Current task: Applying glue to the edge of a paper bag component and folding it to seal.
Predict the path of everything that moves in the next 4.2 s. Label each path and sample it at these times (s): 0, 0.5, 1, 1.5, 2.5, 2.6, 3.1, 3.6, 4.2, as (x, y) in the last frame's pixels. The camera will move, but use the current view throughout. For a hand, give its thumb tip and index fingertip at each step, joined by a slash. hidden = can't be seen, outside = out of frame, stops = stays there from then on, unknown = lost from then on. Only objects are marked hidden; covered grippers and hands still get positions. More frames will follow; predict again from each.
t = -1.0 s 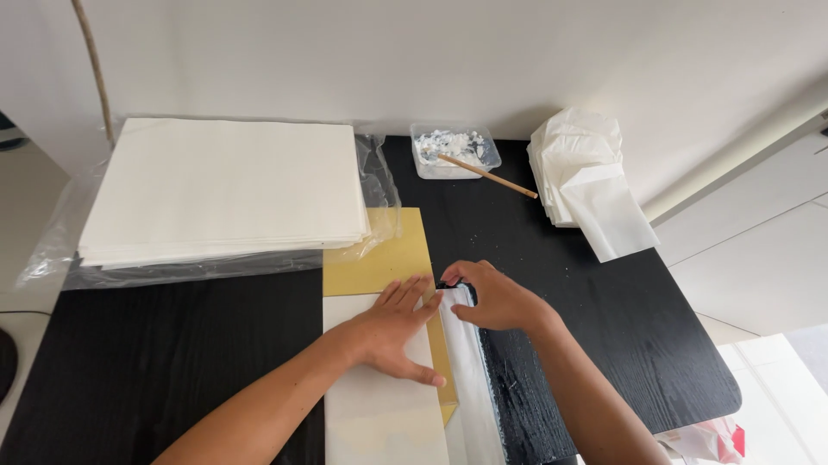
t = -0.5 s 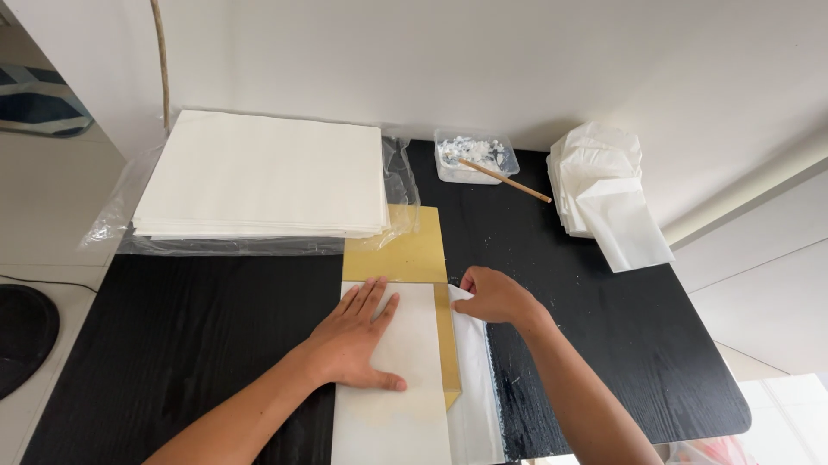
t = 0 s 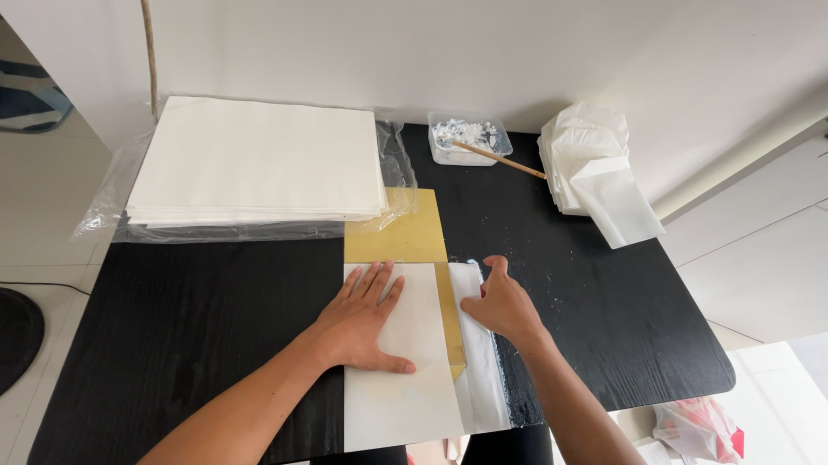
left hand: (422, 373)/(401, 283) (421, 375)/(401, 283) (420, 374)/(401, 283) (421, 376)/(402, 284) (422, 380)/(426, 281) (420, 382)/(432, 282) (418, 379)/(427, 293) stops
right hand: (454, 306)/(487, 267) (455, 298)/(482, 261) (479, 261)/(476, 263) (533, 283)/(474, 262) (467, 275)/(452, 252) (465, 274)/(450, 251) (472, 286)/(460, 260) (438, 379)/(433, 330) outside/(446, 401)

